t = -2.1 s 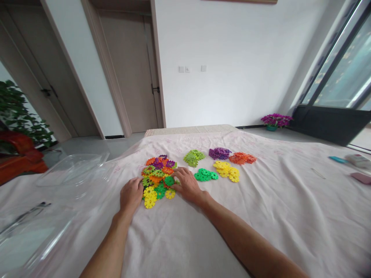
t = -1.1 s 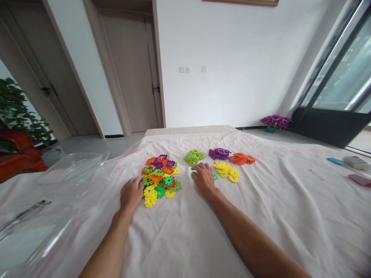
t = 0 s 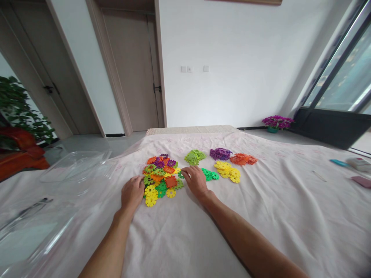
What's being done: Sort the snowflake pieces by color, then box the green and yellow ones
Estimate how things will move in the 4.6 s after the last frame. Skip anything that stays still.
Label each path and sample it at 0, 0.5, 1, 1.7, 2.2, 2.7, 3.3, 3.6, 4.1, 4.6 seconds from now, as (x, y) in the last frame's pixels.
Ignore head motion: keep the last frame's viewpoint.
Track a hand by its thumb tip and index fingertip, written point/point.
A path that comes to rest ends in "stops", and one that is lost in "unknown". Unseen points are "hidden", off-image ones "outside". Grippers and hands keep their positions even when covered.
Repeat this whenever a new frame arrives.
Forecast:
green snowflake piece: (181, 175) (192, 175) hidden hidden hidden hidden hidden hidden hidden hidden
orange snowflake piece: (171, 182) (171, 182) (170, 183) (197, 162) (244, 158) (247, 158) (252, 159) hidden hidden hidden
light green snowflake piece: (180, 184) (180, 184) (180, 184) (180, 184) (180, 184) (180, 184) (180, 184) (180, 182) (199, 161) (197, 163)
right hand: (182, 173)/(181, 173) (194, 173)/(192, 172) (172, 190)/(170, 181) (203, 160)/(199, 161) (249, 159)/(247, 156) unknown

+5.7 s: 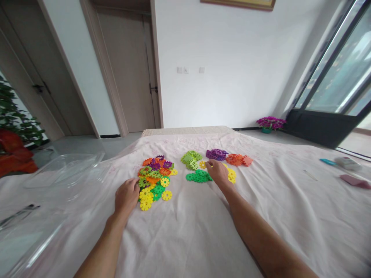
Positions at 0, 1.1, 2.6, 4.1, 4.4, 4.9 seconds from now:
green snowflake piece: hidden hidden (169, 188) (190, 178) stops
right hand: (208, 164)/(207, 166) (182, 180)/(181, 179) (170, 189)/(171, 190) (184, 180)/(181, 180) (162, 208)/(166, 199) (167, 195)/(171, 196)

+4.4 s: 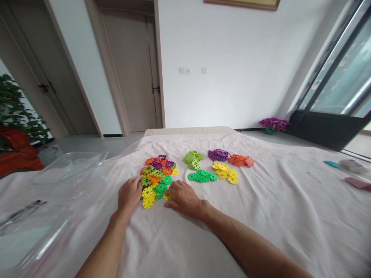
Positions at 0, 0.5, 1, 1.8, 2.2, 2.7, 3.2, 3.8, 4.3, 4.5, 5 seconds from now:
yellow snowflake piece: (166, 196) (167, 192) (195, 166) (220, 165) hidden hidden hidden hidden hidden hidden hidden
green snowflake piece: (168, 180) (168, 180) (168, 180) (168, 180) (168, 180) (168, 180) (169, 183) (176, 183) (197, 174) hidden hidden
right hand: (164, 207)/(168, 198) (169, 193)/(173, 195) (198, 165)/(200, 171) (220, 160)/(218, 162) (179, 182)/(176, 179) (173, 189)/(170, 185) (172, 189)/(171, 186) (175, 183)/(176, 184) (196, 171)/(195, 173) (195, 171)/(194, 172) (167, 198)/(163, 185)

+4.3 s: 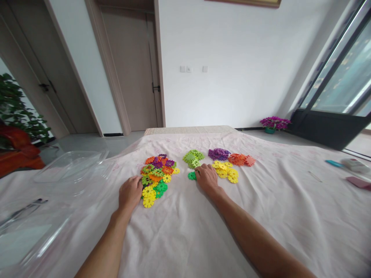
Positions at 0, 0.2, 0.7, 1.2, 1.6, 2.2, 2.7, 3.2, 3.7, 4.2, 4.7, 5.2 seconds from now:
green snowflake piece: (162, 187) (162, 187) (162, 187) (163, 189) (167, 187) (193, 172) hidden hidden hidden hidden hidden hidden
green snowflake piece: hidden hidden hidden hidden (164, 190) (164, 190) (164, 190) (166, 192) (177, 178) (198, 172) hidden hidden
right hand: (196, 171)/(195, 172) (195, 170)/(194, 171) (167, 197)/(163, 184) (165, 199)/(164, 185) (168, 191)/(170, 191) (194, 171)/(192, 170) (182, 179)/(178, 176) (166, 200)/(166, 190) (180, 177)/(182, 181) (198, 171)/(199, 171) (180, 182)/(177, 179) (163, 207)/(158, 193)

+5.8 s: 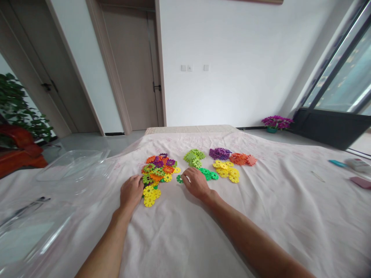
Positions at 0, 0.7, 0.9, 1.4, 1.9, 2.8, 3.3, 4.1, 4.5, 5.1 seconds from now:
green snowflake piece: (180, 178) (194, 179) (194, 179) (192, 182) (192, 182) hidden hidden hidden hidden hidden
yellow snowflake piece: (156, 193) (156, 193) (156, 193) (156, 193) (156, 193) (156, 193) (158, 195) (166, 192) (207, 162) (218, 163)
small bunch of yellow snowflake pieces: (150, 198) (150, 198) (150, 198) (150, 198) (150, 198) (150, 198) (150, 198) (150, 198) (151, 200) (162, 187)
left hand: (140, 181)/(143, 177) (140, 181)/(143, 176) (140, 181)/(143, 176) (140, 181)/(143, 176) (140, 181)/(143, 176) (143, 182)/(144, 178) (148, 181)/(147, 178) (146, 182)/(147, 173) (143, 205)/(149, 177) (150, 179)/(147, 169)
right hand: (182, 176)/(184, 181) (195, 173)/(197, 168) (195, 173)/(197, 171) (193, 173)/(193, 172) (199, 165)/(197, 172) (165, 203)/(157, 190) (164, 202)/(159, 197) (169, 191)/(168, 192) (212, 160)/(210, 159) (202, 167)/(197, 164)

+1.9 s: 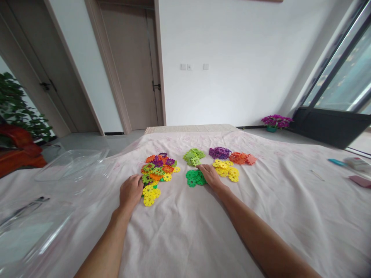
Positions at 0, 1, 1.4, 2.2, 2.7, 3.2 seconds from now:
yellow snowflake piece: (156, 193) (156, 193) (158, 195) (166, 191) (207, 161) (218, 163)
small bunch of yellow snowflake pieces: (150, 197) (150, 197) (150, 197) (150, 197) (151, 200) (162, 187)
left hand: (139, 181)/(142, 176) (143, 182)/(144, 178) (147, 181)/(147, 177) (146, 181)/(147, 172) (143, 205)/(149, 176) (150, 178)/(146, 169)
right hand: (199, 164)/(197, 171) (164, 202)/(157, 189) (163, 201)/(159, 197) (169, 190)/(168, 192) (211, 159)/(209, 158) (201, 166)/(197, 163)

